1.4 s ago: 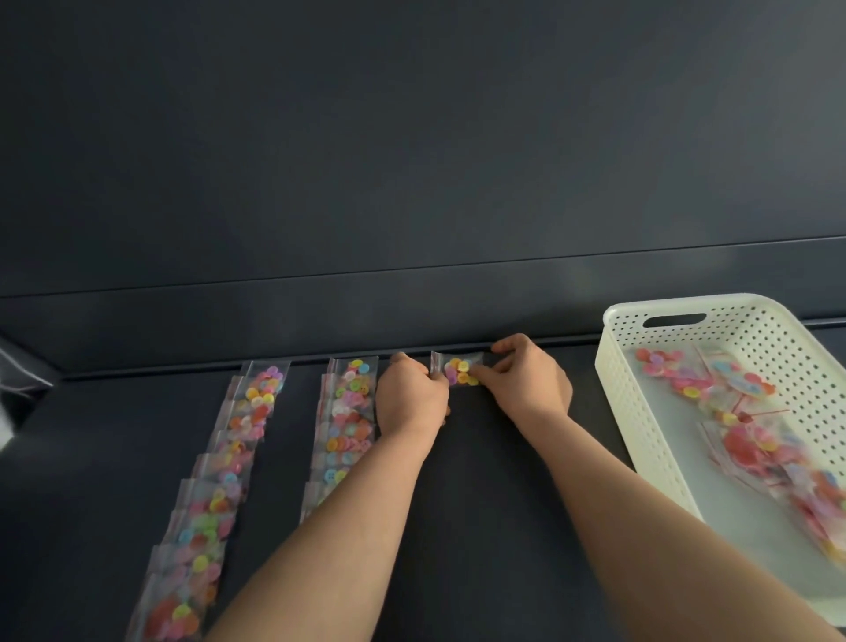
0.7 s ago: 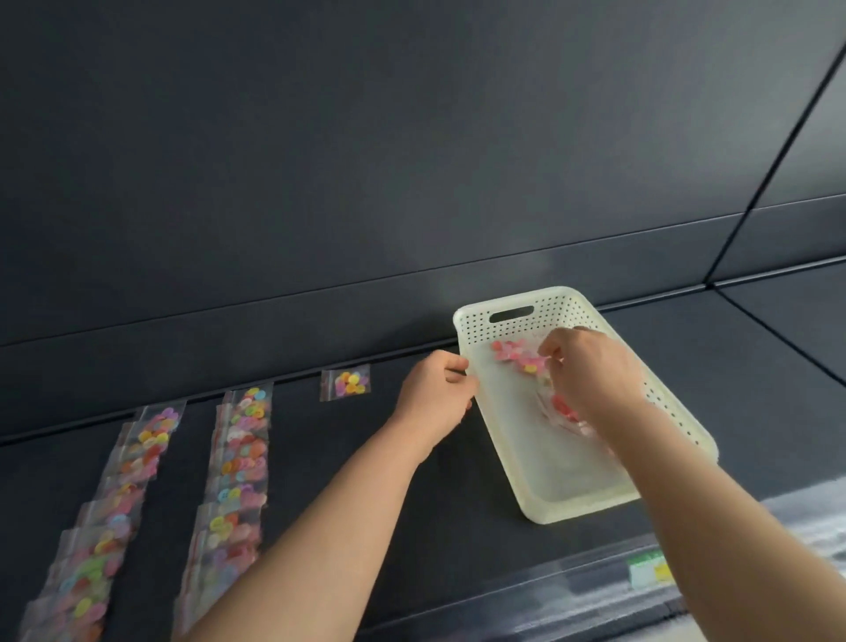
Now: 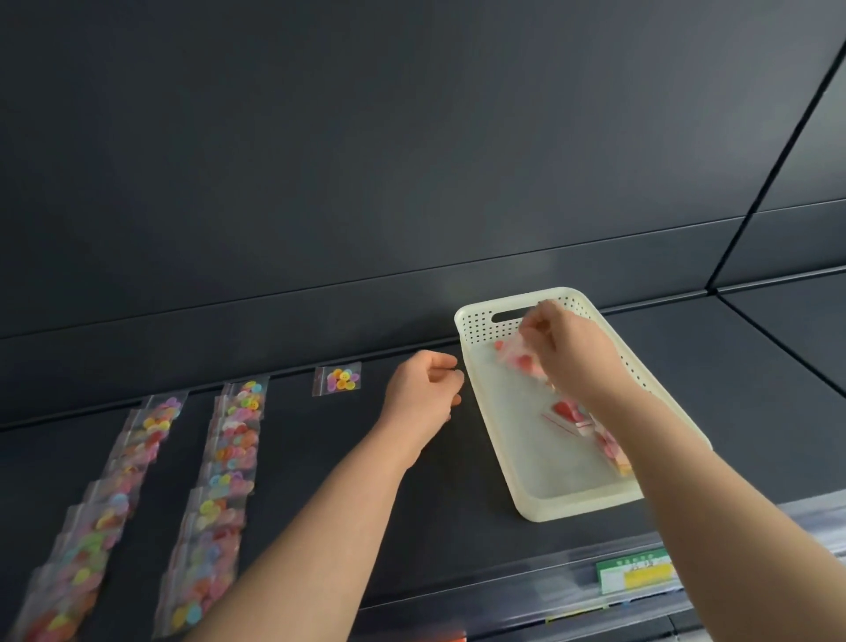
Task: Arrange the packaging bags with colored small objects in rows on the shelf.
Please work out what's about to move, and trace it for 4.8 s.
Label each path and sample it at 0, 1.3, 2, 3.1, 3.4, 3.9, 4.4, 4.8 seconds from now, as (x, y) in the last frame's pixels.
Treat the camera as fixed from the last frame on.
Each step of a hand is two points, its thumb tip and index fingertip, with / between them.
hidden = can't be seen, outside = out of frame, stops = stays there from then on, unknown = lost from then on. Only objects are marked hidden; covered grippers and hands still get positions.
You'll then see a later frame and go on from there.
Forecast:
clear bag of red and pink buttons: (520, 355) (342, 406) (332, 402) stops
clear bag of red, pink and white buttons: (568, 416) (568, 416) (568, 416) (565, 407) (517, 358) (373, 377) (338, 423) (336, 421)
left hand: (456, 367)/(457, 357) (311, 408)/(320, 408) (313, 393)/(298, 395) (490, 378)/(477, 374) (487, 367)/(466, 348) (353, 377)/(359, 375) (311, 416)/(316, 418) (307, 414)/(312, 416)
right hand: (531, 327)/(528, 335) (360, 396)/(367, 373) (353, 382)/(365, 367) (563, 404)/(566, 406) (546, 344)/(545, 349) (374, 401)/(385, 383) (356, 403)/(353, 413) (342, 404)/(353, 392)

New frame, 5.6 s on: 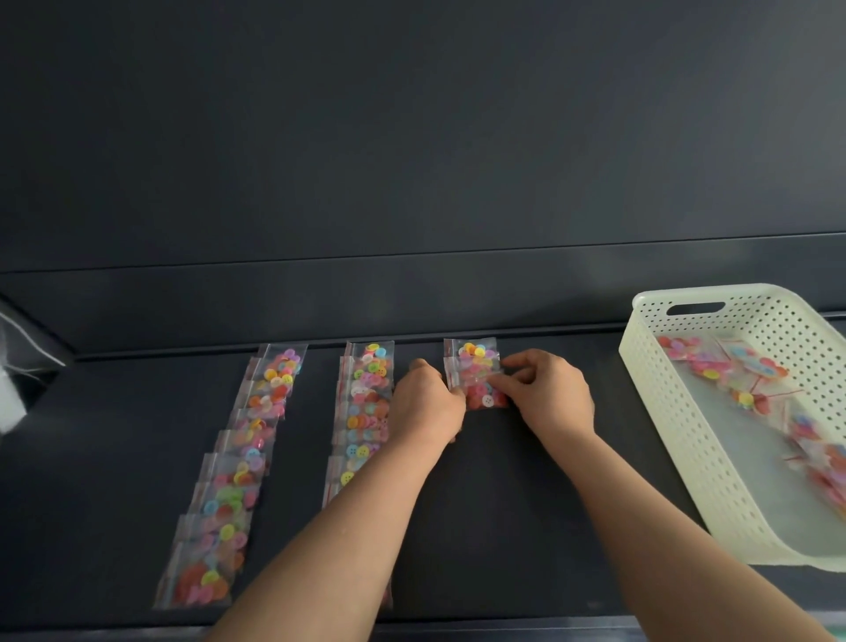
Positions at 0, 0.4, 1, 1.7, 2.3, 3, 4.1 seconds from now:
clear bag of multicolored buttons: hidden hidden (820, 450) (795, 422) (585, 385) (493, 424) (485, 422)
left hand: (456, 381)/(435, 376) (498, 368)/(493, 367) (723, 401)/(680, 385) (723, 405)/(689, 383) (567, 386)/(569, 400) (461, 418)/(467, 424) (695, 414)/(667, 404)
right hand: (493, 373)/(505, 362) (560, 349)/(549, 342) outside/(833, 442) (800, 419)/(813, 419) (602, 375)/(617, 386) (523, 402)/(524, 417) (788, 379)/(751, 361)

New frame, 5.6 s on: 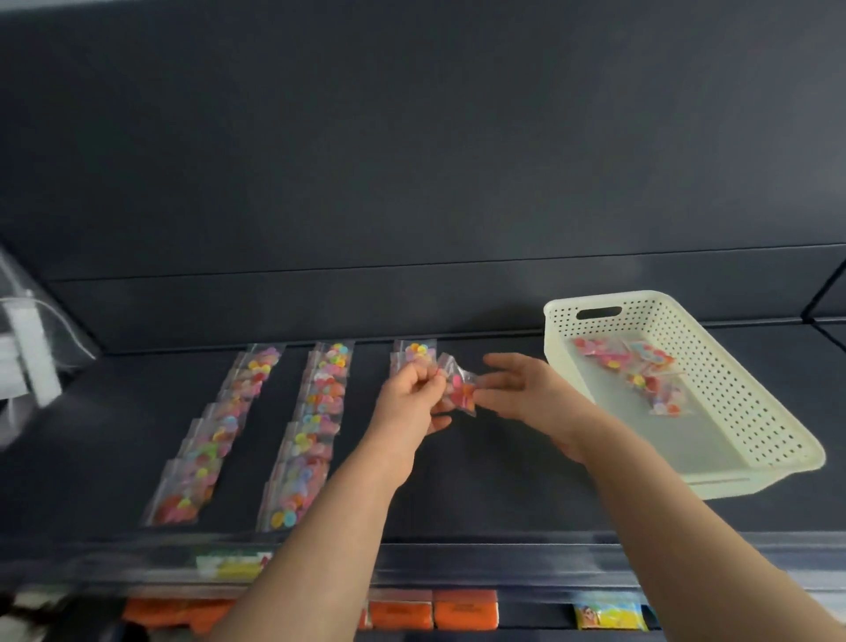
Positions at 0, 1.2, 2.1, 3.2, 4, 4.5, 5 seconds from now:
clear bag of orange, pink and blue buttons: (456, 387) (412, 417) (423, 418) hidden hidden hidden hidden
clear bag of pastel and white buttons: (668, 398) (668, 398) (648, 410) (501, 408) (410, 431) (416, 426) (416, 426)
left hand: (440, 378)/(450, 379) (395, 406)/(380, 402) (598, 376)/(571, 374) (502, 383)/(505, 369) (389, 414)/(374, 408) (411, 393)/(397, 383) (583, 374)/(561, 367)
right hand: (470, 400)/(484, 362) (444, 391)/(443, 375) (638, 419)/(628, 419) (503, 386)/(505, 365) (427, 433)/(441, 421) (461, 406)/(462, 392) (656, 368)/(623, 363)

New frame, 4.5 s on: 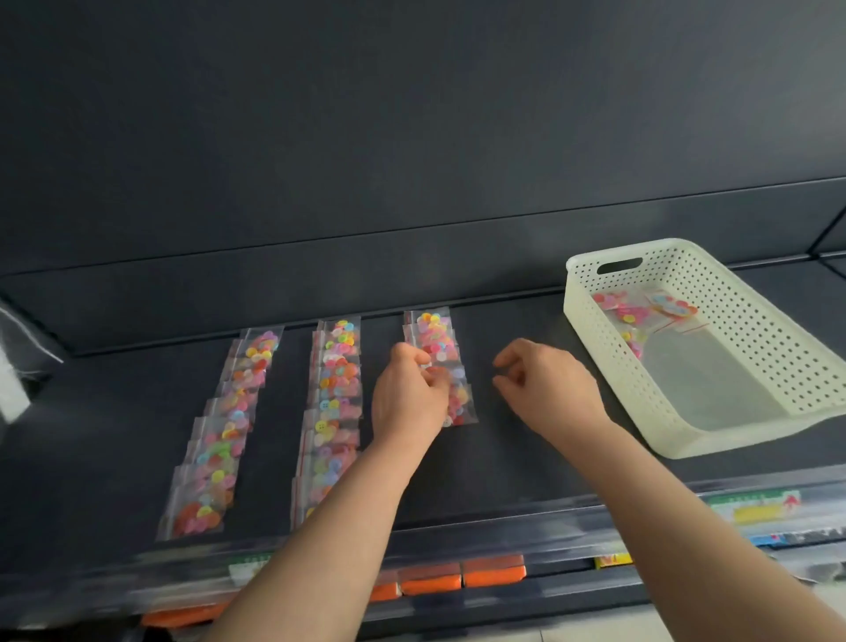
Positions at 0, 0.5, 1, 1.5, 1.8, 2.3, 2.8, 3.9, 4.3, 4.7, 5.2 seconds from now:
clear bag of pink, yellow and white buttons: (633, 343) (633, 343) (634, 349) (568, 311) (502, 350) (459, 419) (453, 433) (466, 431) stops
clear bag of pink and red buttons: (611, 300) (611, 300) (611, 300) (611, 300) (611, 300) (611, 300) (611, 300) (611, 300) (619, 337) (621, 330) (576, 331)
left hand: (442, 366)/(426, 356) (630, 330)/(601, 324) (633, 324)/(611, 323) (548, 308)/(554, 313) (477, 342)/(486, 351) (429, 409)/(436, 412) (429, 423)/(423, 434) (643, 331)/(621, 299) (639, 327)/(618, 296) (632, 332)/(579, 302) (574, 320)/(563, 327)
right hand: (499, 374)/(498, 360) (700, 317)/(663, 315) (637, 330)/(635, 323) (567, 325)/(578, 311) (515, 332)/(512, 343) (468, 403)/(469, 410) (455, 413)/(476, 395) (683, 322)/(640, 287) (668, 335)/(647, 332) (634, 312)/(637, 312) (579, 310)/(588, 294)

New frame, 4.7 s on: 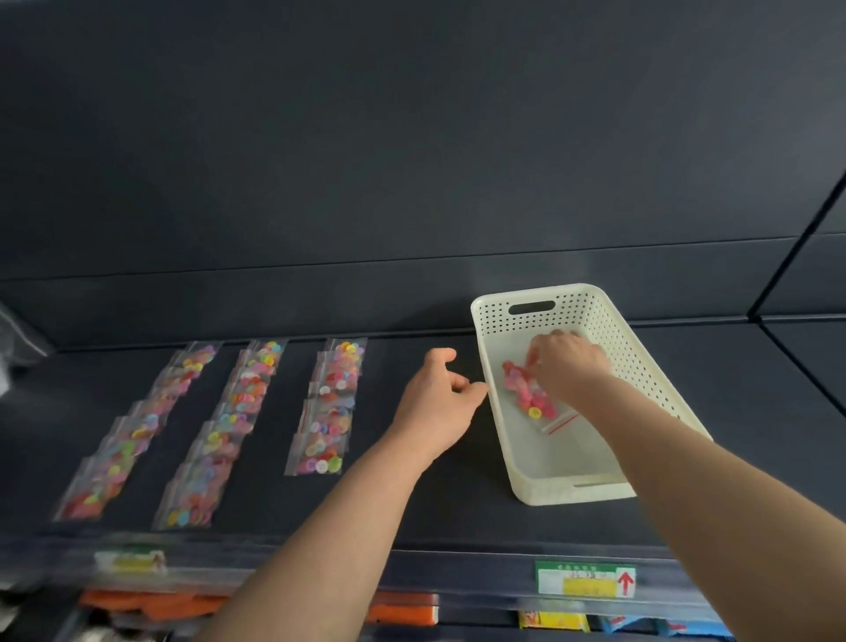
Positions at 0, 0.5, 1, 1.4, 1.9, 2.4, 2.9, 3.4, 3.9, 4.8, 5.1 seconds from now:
clear bag of pink and red buttons: (518, 377) (419, 375) (314, 445) (289, 486) (293, 480) (297, 482) (297, 482) (297, 482) (297, 482) hidden hidden
clear bag of pink and yellow buttons: (539, 405) (539, 405) (539, 405) (539, 405) (539, 405) (535, 405) (532, 404) (523, 340) (353, 426) (300, 496) (305, 490)
left hand: (484, 381)/(452, 346) (416, 364)/(414, 369) (312, 445)/(308, 426) (279, 485)/(274, 488) (299, 465)/(275, 465) (434, 415)/(426, 406) (510, 393)/(493, 384) (489, 382)/(468, 366) (342, 406)/(347, 414) (301, 472)/(275, 454) (360, 423)/(355, 416)
right hand: (526, 361)/(533, 361) (417, 355)/(434, 340) (336, 429)/(339, 425) (319, 476)/(332, 456) (326, 458)/(345, 436) (511, 381)/(497, 369) (547, 398)/(521, 392) (525, 335)/(542, 334) (379, 409)/(369, 412) (316, 481)/(340, 459) (414, 395)/(407, 390)

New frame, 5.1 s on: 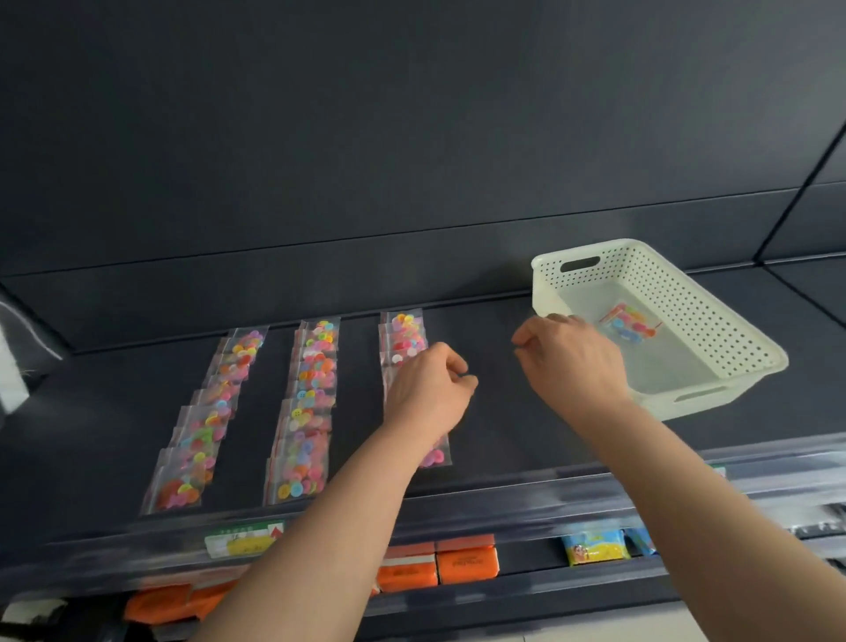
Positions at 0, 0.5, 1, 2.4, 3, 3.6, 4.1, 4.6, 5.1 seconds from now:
clear bag of blue and pink buttons: (621, 330) (621, 330) (620, 337) (427, 465) stops
clear bag of orange and yellow buttons: (637, 322) (637, 322) (637, 322) (637, 322) (637, 322) (638, 313) (639, 335) (511, 325) (299, 418)
left hand: (471, 373)/(463, 367) (603, 327)/(577, 317) (606, 324)/(582, 318) (412, 459)/(398, 453) (477, 382)/(468, 377) (610, 323)/(582, 324) (609, 319)/(588, 326) (493, 336)/(497, 341) (269, 420)/(273, 429)
right hand: (526, 340)/(514, 337) (660, 320)/(642, 305) (625, 337)/(647, 344) (426, 455)/(451, 426) (523, 347)/(514, 342) (653, 311)/(643, 299) (646, 311)/(636, 305) (508, 306)/(514, 297) (306, 417)/(312, 418)

